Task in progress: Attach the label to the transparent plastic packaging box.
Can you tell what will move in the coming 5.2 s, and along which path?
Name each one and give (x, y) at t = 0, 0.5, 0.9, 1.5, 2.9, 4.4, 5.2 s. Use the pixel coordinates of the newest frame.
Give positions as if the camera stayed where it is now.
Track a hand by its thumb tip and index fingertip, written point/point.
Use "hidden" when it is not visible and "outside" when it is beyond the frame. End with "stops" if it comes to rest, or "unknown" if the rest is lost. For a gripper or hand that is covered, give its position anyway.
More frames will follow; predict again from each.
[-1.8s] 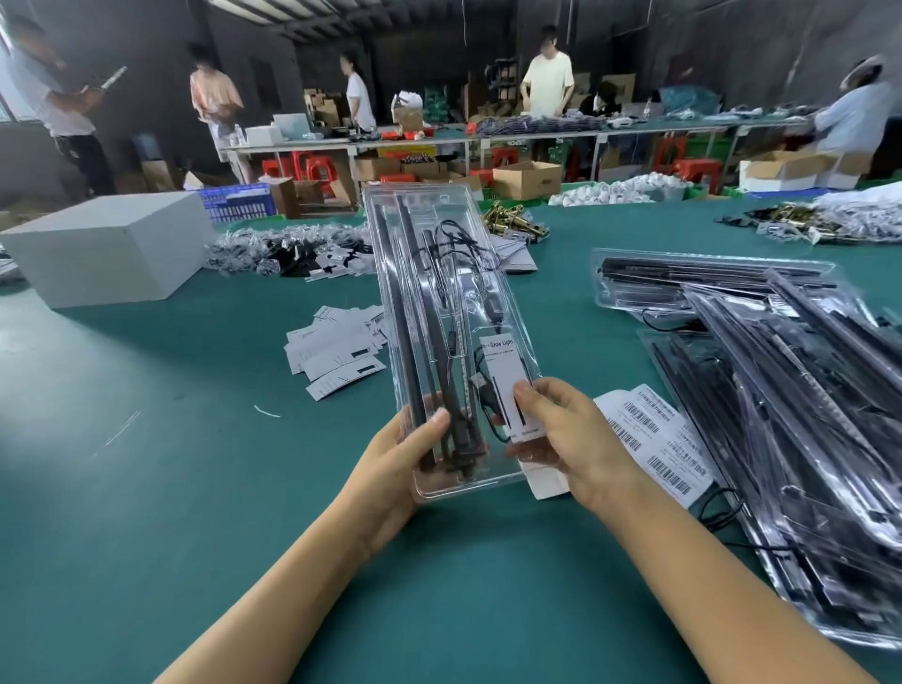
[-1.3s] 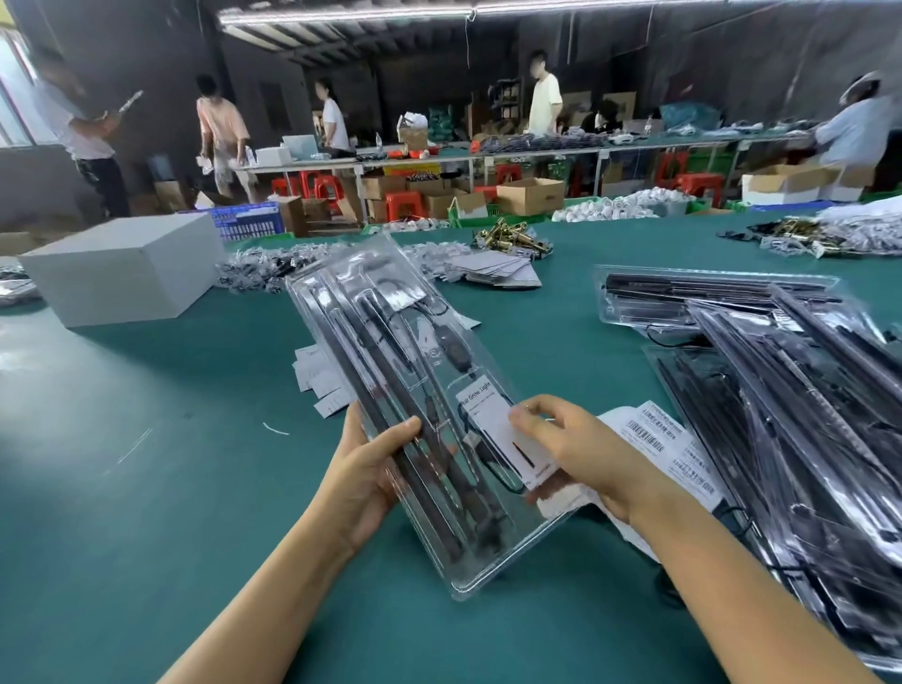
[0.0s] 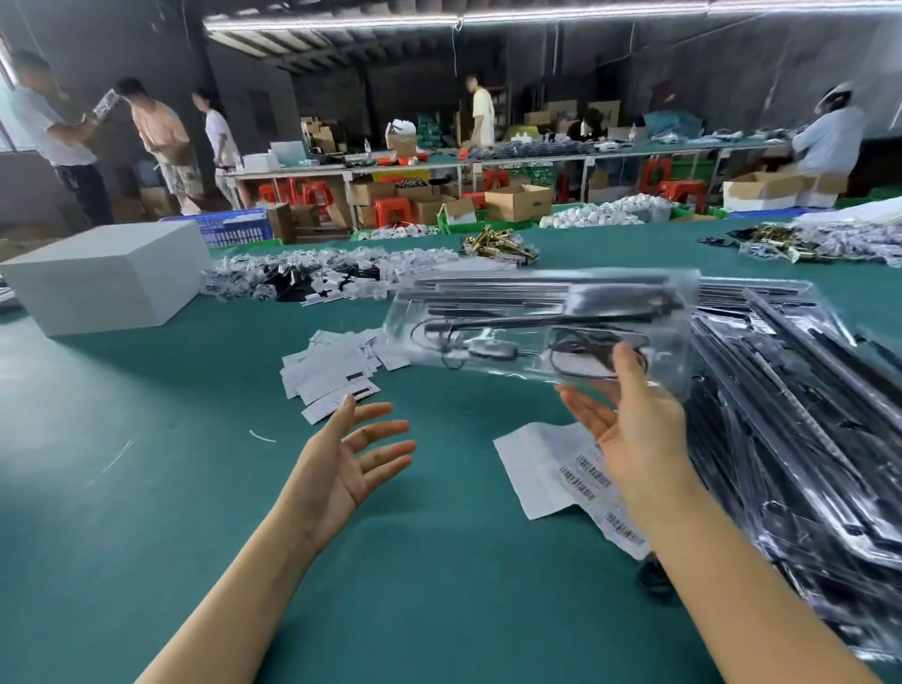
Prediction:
clear plastic box with black rods, cable and white card: (543, 327) (476, 364) (478, 407) (458, 425) (467, 428) stops
white sheet of barcode labels: (585, 479) (585, 479) (585, 479) (585, 479) (519, 516) (522, 520) (529, 513)
small white barcode label: hidden hidden hidden hidden (467, 462) (460, 458) (491, 428)
left hand: (352, 396)/(391, 408) (284, 375)/(335, 385) (341, 425)/(350, 431) (330, 439)/(339, 452) (458, 494)/(466, 460) (455, 480)/(444, 469) (458, 488)/(450, 466)
right hand: (611, 346)/(596, 361) (587, 366)/(592, 390) (588, 401)/(585, 419) (548, 398)/(552, 392) (487, 450)/(482, 450) (451, 480)/(455, 471) (506, 419)/(502, 415)

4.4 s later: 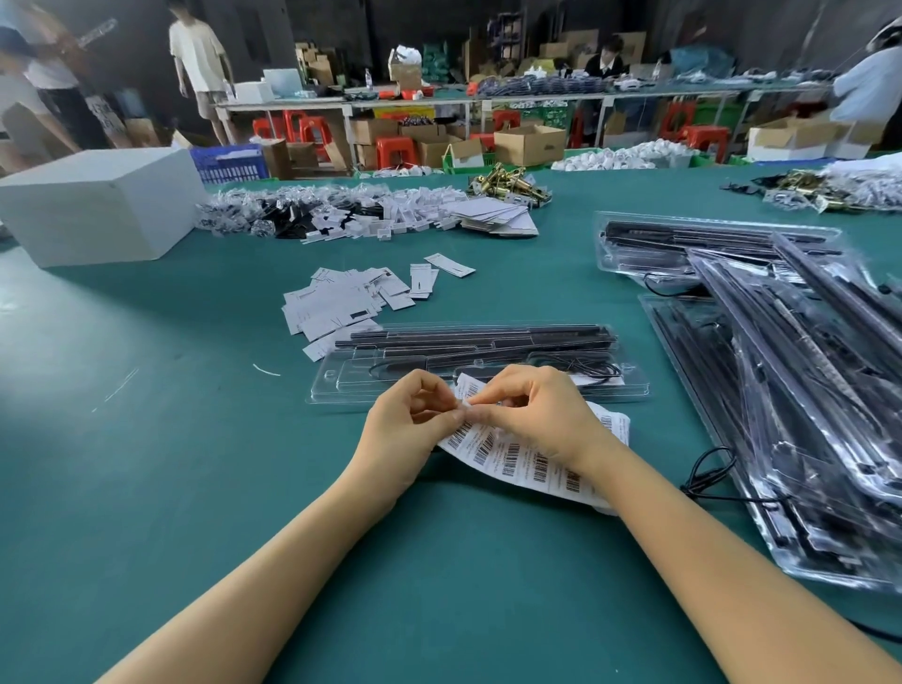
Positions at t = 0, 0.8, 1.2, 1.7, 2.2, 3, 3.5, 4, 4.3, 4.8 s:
white sheet of barcode labels: (528, 454) (535, 448) (550, 450) (527, 454) stops
small white barcode label: (468, 394) (501, 364) (533, 313) (468, 374) (452, 379) (377, 351) (395, 369) stops
left hand: (463, 415)/(452, 403) (465, 423)/(458, 401) (483, 438)/(478, 422) (441, 400)/(439, 376) (424, 379)/(428, 375) (365, 347)/(346, 355) (384, 361)/(369, 367) (383, 364)/(364, 378) (382, 372)/(371, 381) (378, 360)/(343, 359)
right hand: (460, 413)/(463, 405) (516, 356)/(513, 352) (548, 313)/(553, 312) (479, 370)/(491, 343) (465, 382)/(473, 363) (478, 385)/(470, 379) stops

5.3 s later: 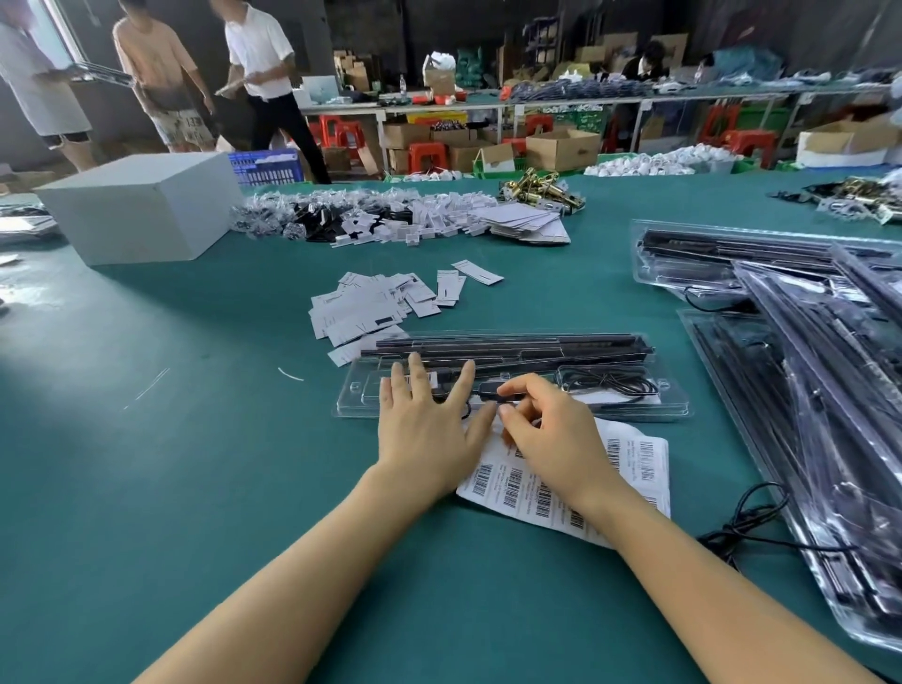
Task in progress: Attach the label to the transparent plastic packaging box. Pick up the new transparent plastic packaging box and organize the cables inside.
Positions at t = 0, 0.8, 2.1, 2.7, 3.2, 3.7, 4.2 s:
clear plastic box with black rods, cable and white card: (510, 375) (510, 375) (517, 304) (593, 179) (487, 239) (488, 256) (515, 248)
white sheet of barcode labels: (558, 479) (558, 479) (564, 460) (534, 425) (522, 423) stops
left hand: (488, 400)/(461, 353) (388, 360)/(336, 330) (548, 444)/(550, 411) (506, 404)/(508, 393) (496, 396)/(506, 378) stops
right hand: (503, 402)/(494, 390) (565, 365)/(558, 358) (562, 348)/(581, 329) (610, 183)/(611, 196) (483, 246)/(488, 255) (486, 272)/(480, 271) (503, 312)/(495, 318)

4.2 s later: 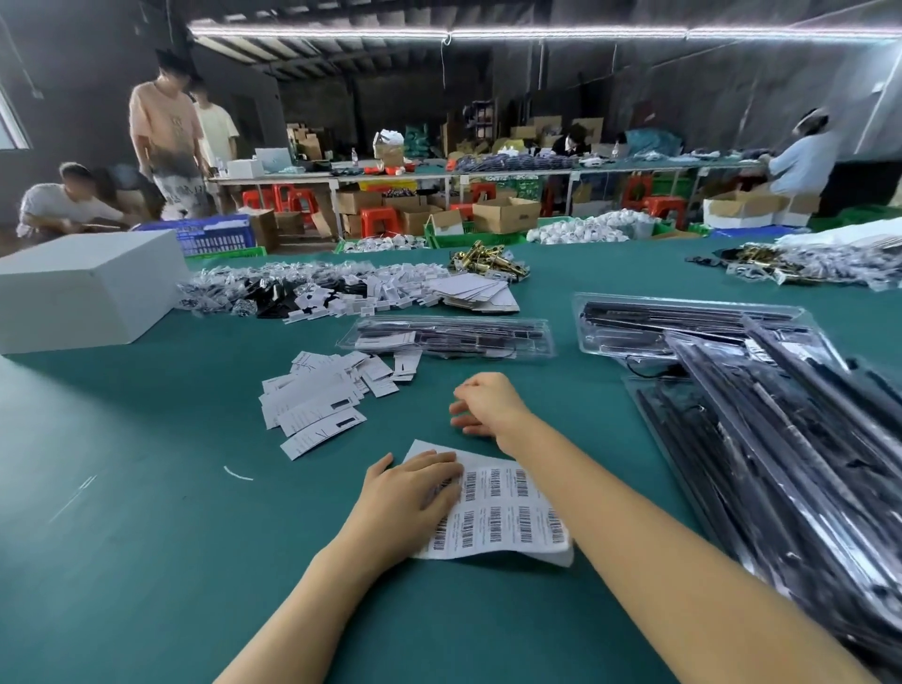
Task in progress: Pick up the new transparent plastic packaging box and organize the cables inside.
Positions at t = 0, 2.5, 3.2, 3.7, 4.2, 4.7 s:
white sheet of barcode labels: (488, 508) (490, 504) (498, 524) (532, 557) stops
clear plastic box with black rods: hidden (589, 384) (406, 411) (445, 436) (453, 441) (491, 405)
black coiled USB cable: hidden (802, 566) (594, 490) (579, 600) (574, 623) (542, 576)
left hand: (457, 480)/(467, 461) (560, 384)/(561, 386) (394, 426)/(414, 434) (394, 422)/(426, 437) (377, 408)/(445, 424) (428, 459)/(427, 441)
right hand: (460, 392)/(453, 398) (512, 499)/(513, 476) (522, 522)/(507, 534) (538, 412)/(523, 453) (520, 462)/(505, 467) (521, 449)/(514, 469)

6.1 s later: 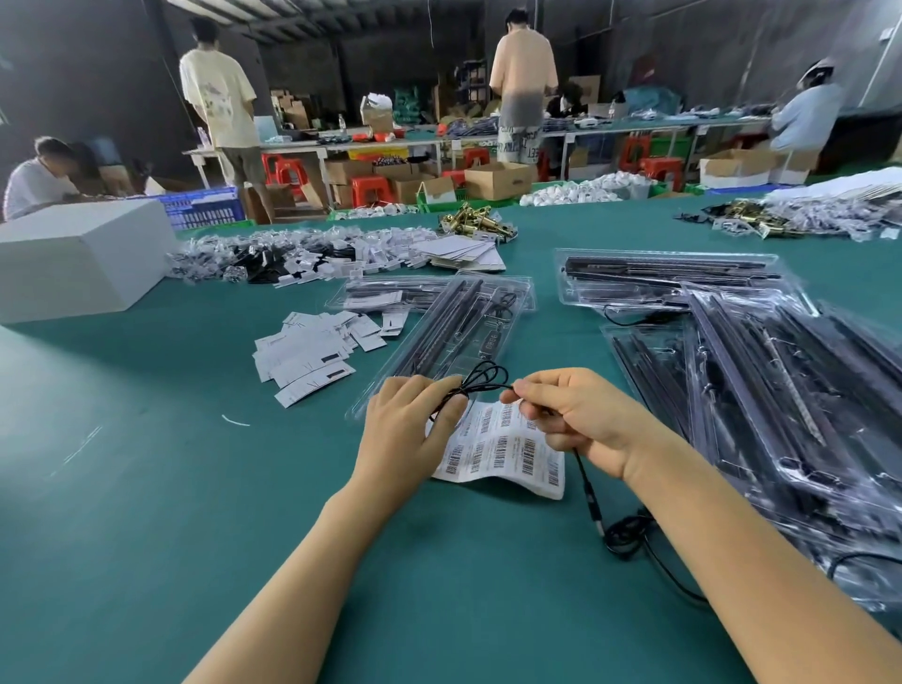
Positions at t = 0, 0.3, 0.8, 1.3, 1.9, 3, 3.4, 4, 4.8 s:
black coiled USB cable: (483, 378) (484, 383) (480, 402) (450, 385) (474, 389) (433, 397) (439, 389) (432, 388) (446, 390)
left hand: (458, 396)/(458, 379) (454, 393)/(468, 367) (453, 393)/(462, 406) (435, 385)/(451, 400) (472, 390)/(482, 404) (435, 375)/(450, 399) (447, 383)/(452, 403) (433, 390)/(446, 412) (446, 389)/(460, 384)
right hand: (511, 390)/(501, 406) (509, 380)/(507, 402) (510, 384)/(512, 394) (497, 380)/(496, 393) (493, 395)/(487, 397) (457, 430)/(452, 392) (484, 447)/(464, 401) (456, 446)/(450, 404) (474, 417)/(473, 404)

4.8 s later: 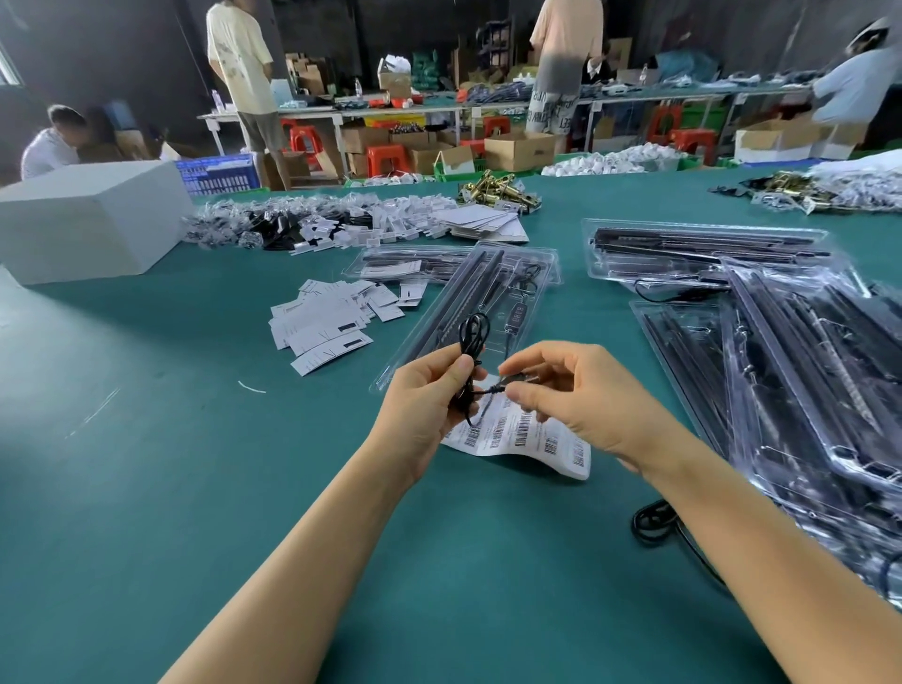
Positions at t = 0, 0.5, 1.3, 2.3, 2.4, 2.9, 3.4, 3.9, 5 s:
clear plastic box with black rods: (465, 319) (465, 319) (465, 319) (465, 319) (465, 319) (481, 317) (467, 316) (459, 325) (440, 338)
black coiled USB cable: (469, 362) (497, 375) (530, 375) (500, 386) (506, 386) (562, 356) (605, 337) (597, 331) (497, 386)
left hand: (469, 361)/(484, 357) (486, 377)/(496, 374) (503, 384)/(518, 377) (500, 389)/(496, 385) (493, 372)/(498, 370) (488, 415)/(488, 387) (480, 410)/(438, 400) (457, 368)/(411, 416) (473, 360)/(482, 366)
right hand: (499, 392)/(499, 378) (503, 385)/(517, 365) (520, 364)/(523, 360) (493, 397)/(484, 383) (502, 391)/(495, 379) (564, 359)/(566, 377) (613, 343)/(628, 369) (593, 338)/(591, 340) (494, 386)/(482, 378)

